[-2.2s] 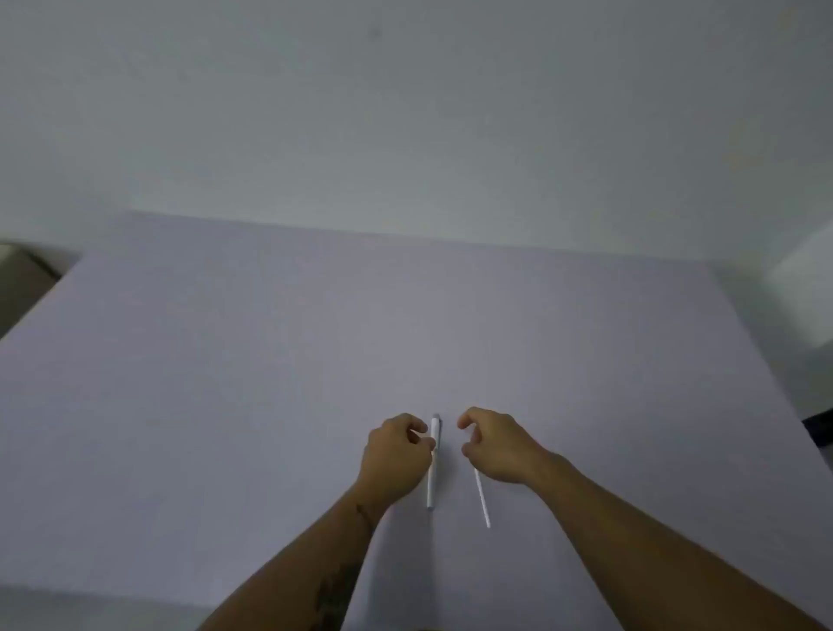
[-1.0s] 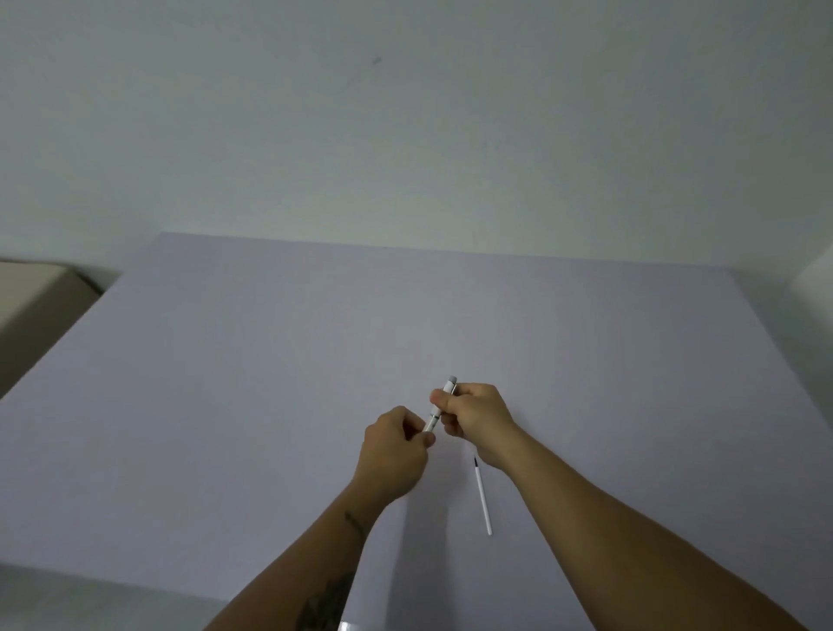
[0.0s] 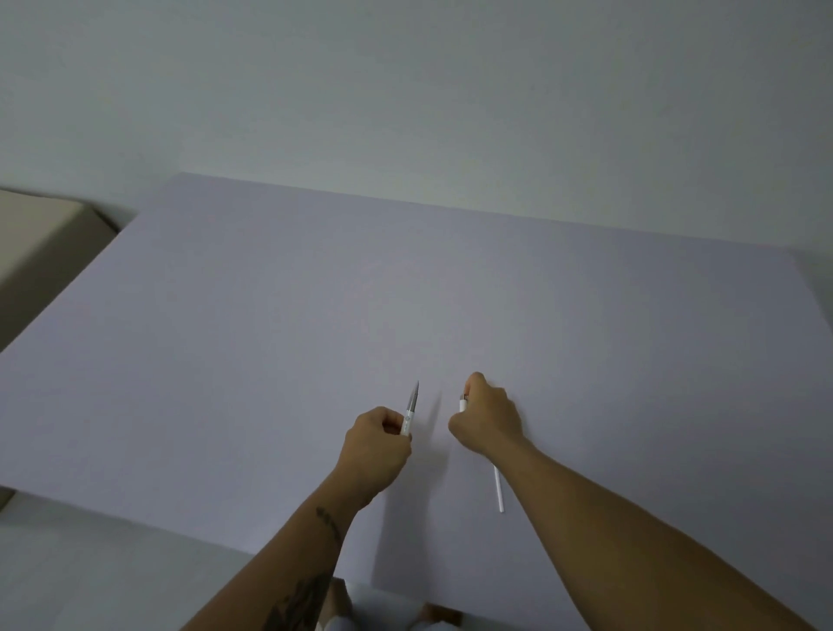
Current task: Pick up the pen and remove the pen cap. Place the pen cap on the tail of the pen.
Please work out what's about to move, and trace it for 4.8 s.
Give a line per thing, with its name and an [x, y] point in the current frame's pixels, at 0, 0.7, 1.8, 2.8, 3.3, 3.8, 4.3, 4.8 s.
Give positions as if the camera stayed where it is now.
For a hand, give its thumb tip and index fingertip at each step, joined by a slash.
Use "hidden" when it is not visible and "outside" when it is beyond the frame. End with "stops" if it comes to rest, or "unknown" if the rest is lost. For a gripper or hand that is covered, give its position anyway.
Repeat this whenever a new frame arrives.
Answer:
white pen barrel: [406, 427] [393, 426] [348, 401] [330, 409] [335, 415] [332, 411] [325, 411] [324, 405]
silver pen tip cone: [413, 398] [410, 397] [388, 386] [375, 393] [381, 395] [377, 391] [369, 389] [369, 384]
left hand: [402, 440]/[409, 433] [392, 445]/[398, 433] [351, 399]/[359, 403] [337, 402]/[345, 408] [342, 409]/[351, 412] [339, 407]/[348, 408] [335, 407]/[340, 410] [331, 401]/[340, 402]
right hand: [467, 419]/[468, 401] [473, 410]/[467, 404] [394, 381]/[382, 373] [375, 391]/[362, 379] [386, 397]/[371, 385] [383, 389]/[369, 383] [380, 383]/[367, 382] [374, 386]/[362, 376]

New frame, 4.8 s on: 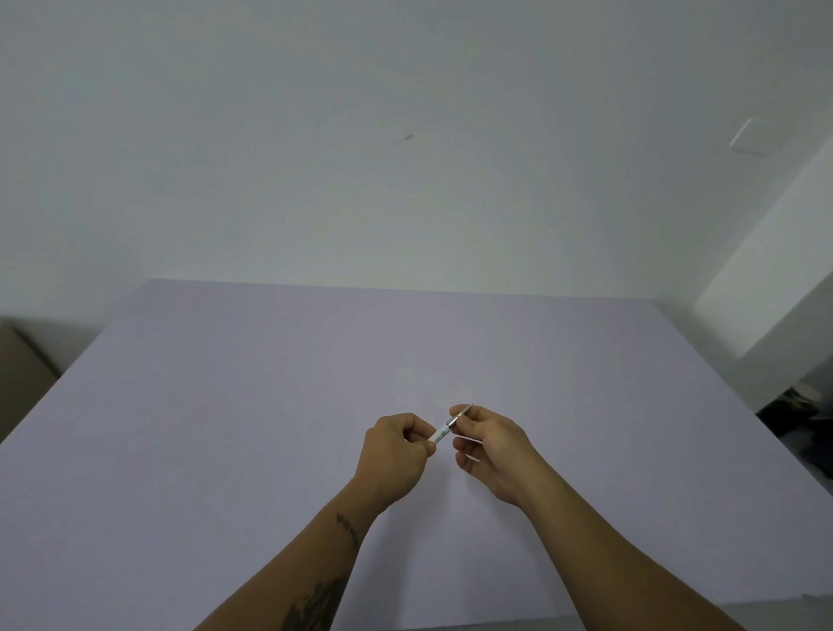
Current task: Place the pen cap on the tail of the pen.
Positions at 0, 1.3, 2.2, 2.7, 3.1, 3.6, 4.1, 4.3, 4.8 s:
silver pen tip cone: [456, 419] [449, 414] [453, 421] [456, 426] [461, 429] [473, 426] [466, 427] stops
left hand: [427, 440]/[435, 438] [429, 437]/[430, 429] [429, 445]/[431, 438] [430, 449]/[433, 443] [435, 453]/[439, 445] [446, 442]/[451, 438] [437, 444]/[445, 440] stops
right hand: [459, 420]/[446, 414] [454, 410]/[446, 412] [456, 423]/[441, 416] [458, 430]/[447, 419] [466, 432]/[451, 425] [470, 418]/[460, 424] [467, 426]/[456, 422] stops

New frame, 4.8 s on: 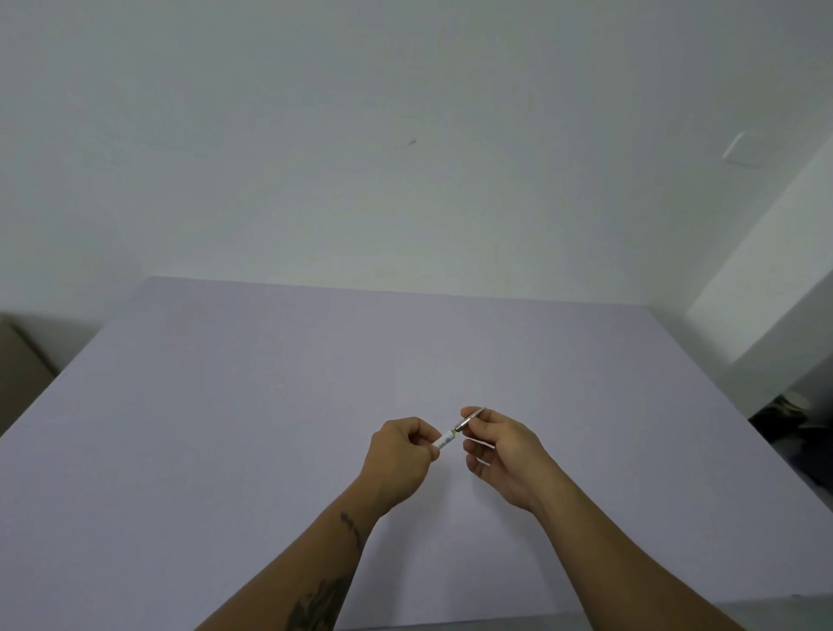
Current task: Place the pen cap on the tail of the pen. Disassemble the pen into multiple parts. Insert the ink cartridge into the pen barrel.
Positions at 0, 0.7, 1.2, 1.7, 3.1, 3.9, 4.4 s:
white pen barrel: [441, 441] [453, 444] [445, 440] [445, 449] [437, 472] [458, 469] [453, 457]
silver pen tip cone: [466, 422] [509, 387] [489, 433] hidden [488, 444] [488, 444] hidden
white ink cartridge with black tip: hidden [544, 483] [544, 483] hidden hidden [541, 469] [495, 407]
ink cartridge with yellow band: hidden [468, 428] [454, 425] [452, 436] [506, 504] stops
left hand: [434, 444]/[441, 440] [444, 450]/[453, 446] [439, 450]/[445, 445] [440, 461]/[445, 457] [433, 482]/[438, 480] [451, 480]/[458, 478] [445, 466]/[455, 462]
right hand: [471, 423]/[456, 416] [511, 383]/[504, 383] [495, 448]/[491, 451] [482, 449]/[484, 437] [502, 476]/[503, 482] [539, 492]/[545, 492] [487, 419]/[483, 422]

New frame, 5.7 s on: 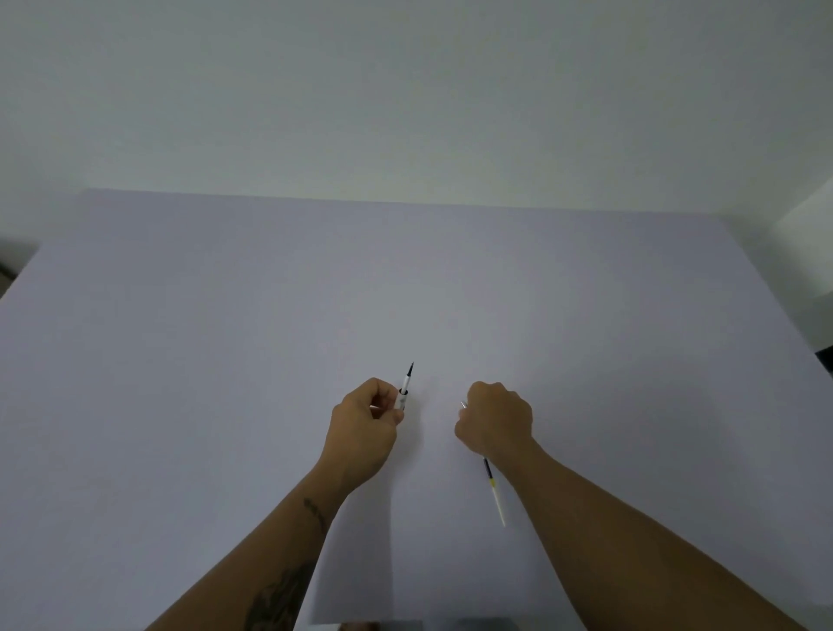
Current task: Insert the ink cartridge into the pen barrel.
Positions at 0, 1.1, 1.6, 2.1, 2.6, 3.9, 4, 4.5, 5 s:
white pen barrel: [400, 405] [389, 416] [389, 424] [397, 435] [397, 434] [389, 440] [389, 440] [399, 435] [399, 437]
silver pen tip cone: hidden [415, 397] [414, 406] [425, 421] [425, 423] [419, 426] [420, 428] [428, 424] [430, 427]
left hand: [395, 409]/[396, 412] [383, 421]/[388, 421] [380, 428]/[386, 426] [389, 439]/[396, 440] [386, 438]/[394, 440] [377, 443]/[385, 445] [377, 444]/[384, 447] [387, 439]/[395, 442] [388, 439]/[396, 442]
right hand: [470, 415]/[475, 416] [429, 392]/[416, 392] [425, 403]/[416, 409] [435, 417]/[429, 413] [430, 421]/[427, 418] [420, 430]/[423, 419] [426, 435]/[423, 425] [429, 426]/[430, 421] [433, 430]/[430, 424]

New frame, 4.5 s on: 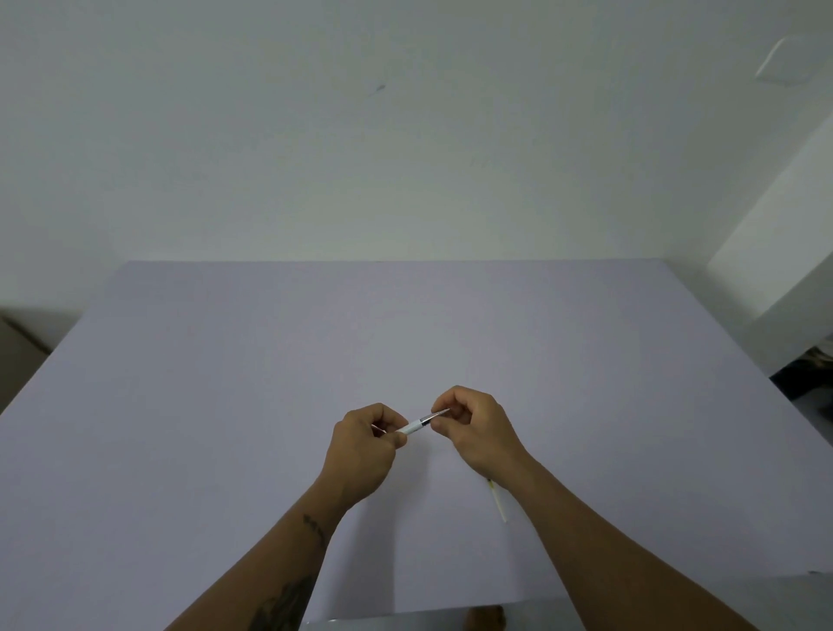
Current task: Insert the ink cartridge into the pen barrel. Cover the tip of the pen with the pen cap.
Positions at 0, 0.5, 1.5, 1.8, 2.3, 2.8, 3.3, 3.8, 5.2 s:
left hand: [399, 433]/[406, 433] [399, 433]/[406, 434] [397, 436]/[404, 437] [396, 436]/[404, 438] [394, 434]/[402, 435] [396, 431]/[403, 433] [398, 432]/[404, 433] [404, 434]/[411, 435] [416, 426]/[423, 428]
right hand: [433, 420]/[433, 415] [436, 422]/[434, 416] [435, 428]/[434, 424] [431, 417]/[438, 434] [428, 418]/[433, 432] [432, 421]/[432, 427] [434, 419]/[436, 426] [437, 422]/[437, 429] [486, 410]/[481, 418]

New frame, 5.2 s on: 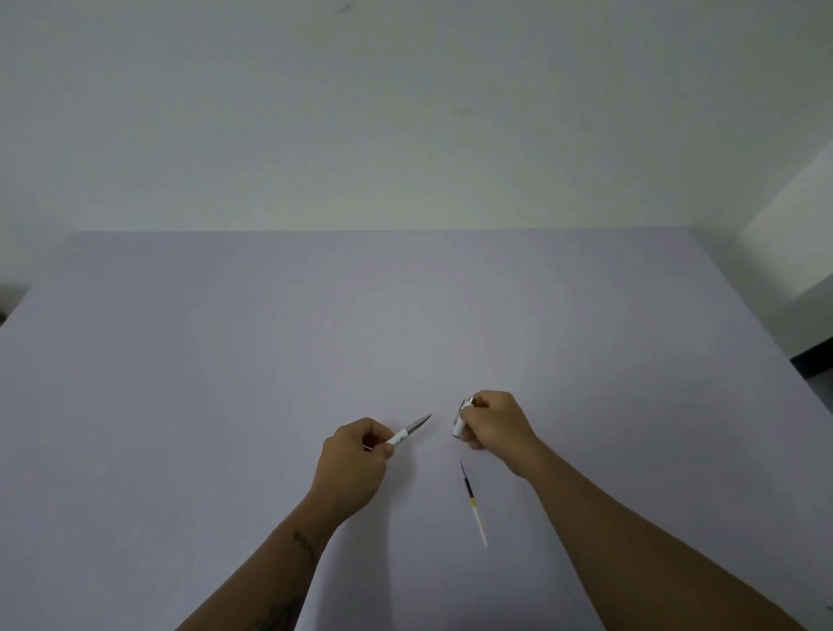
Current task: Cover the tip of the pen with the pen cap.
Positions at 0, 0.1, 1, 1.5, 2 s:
white pen barrel: [396, 438] [394, 439] [381, 449] [386, 436] [431, 498]
white pen cap with clip: [462, 418] [453, 404] [414, 423] [418, 404] [426, 435]
left hand: [387, 441]/[394, 445] [385, 441]/[392, 445] [370, 454]/[377, 456] [382, 447]/[380, 444] [346, 473]/[339, 438]
right hand: [470, 420]/[464, 430] [459, 406]/[450, 407] [418, 423]/[404, 426] [400, 421]/[392, 426] [428, 454]/[423, 447]

